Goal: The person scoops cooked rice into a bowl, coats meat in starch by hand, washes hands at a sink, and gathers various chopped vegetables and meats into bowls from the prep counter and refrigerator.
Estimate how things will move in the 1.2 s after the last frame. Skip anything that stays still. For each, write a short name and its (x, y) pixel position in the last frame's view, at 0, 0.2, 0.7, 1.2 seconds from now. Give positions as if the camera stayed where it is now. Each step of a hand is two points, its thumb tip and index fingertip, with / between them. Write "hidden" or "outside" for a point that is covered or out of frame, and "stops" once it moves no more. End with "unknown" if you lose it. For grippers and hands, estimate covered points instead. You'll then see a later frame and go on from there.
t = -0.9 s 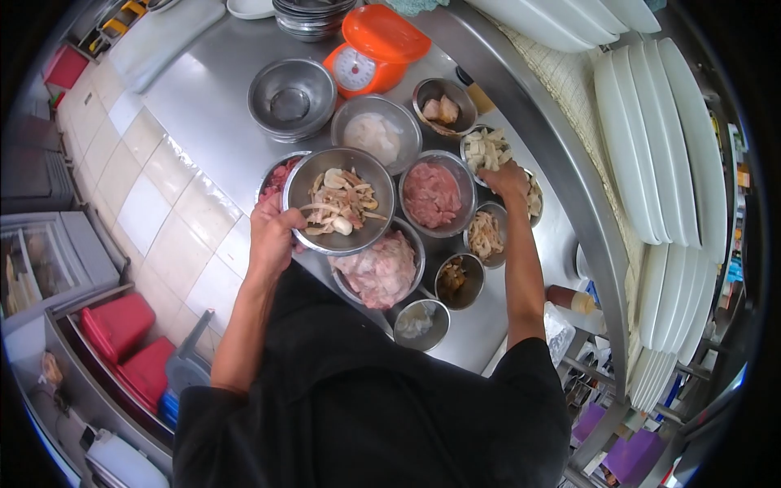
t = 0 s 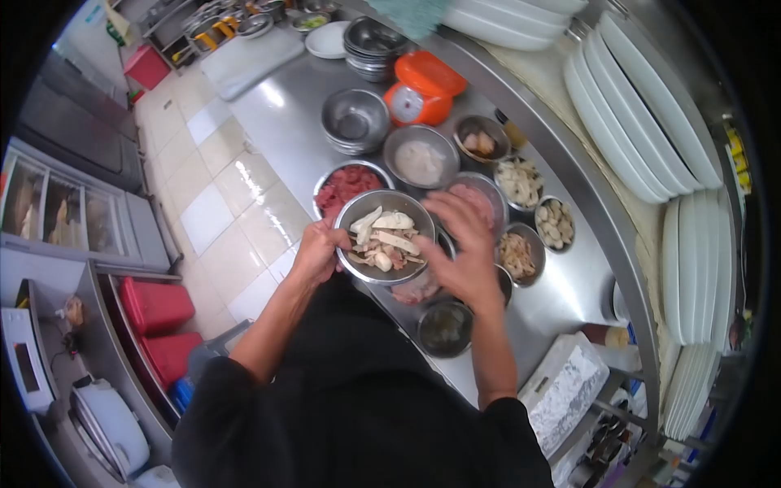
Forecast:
steel bowl of sliced mushrooms and meat: (384, 237) (306, 153) (251, 41) (255, 31)
left hand: (346, 237)/(350, 226) (276, 169)/(277, 164) (247, 54)/(248, 55) (343, 29)/(341, 35)
right hand: (427, 240)/(433, 209) (464, 229)/(470, 225) (411, 185)/(416, 188) (346, 153)/(349, 156)

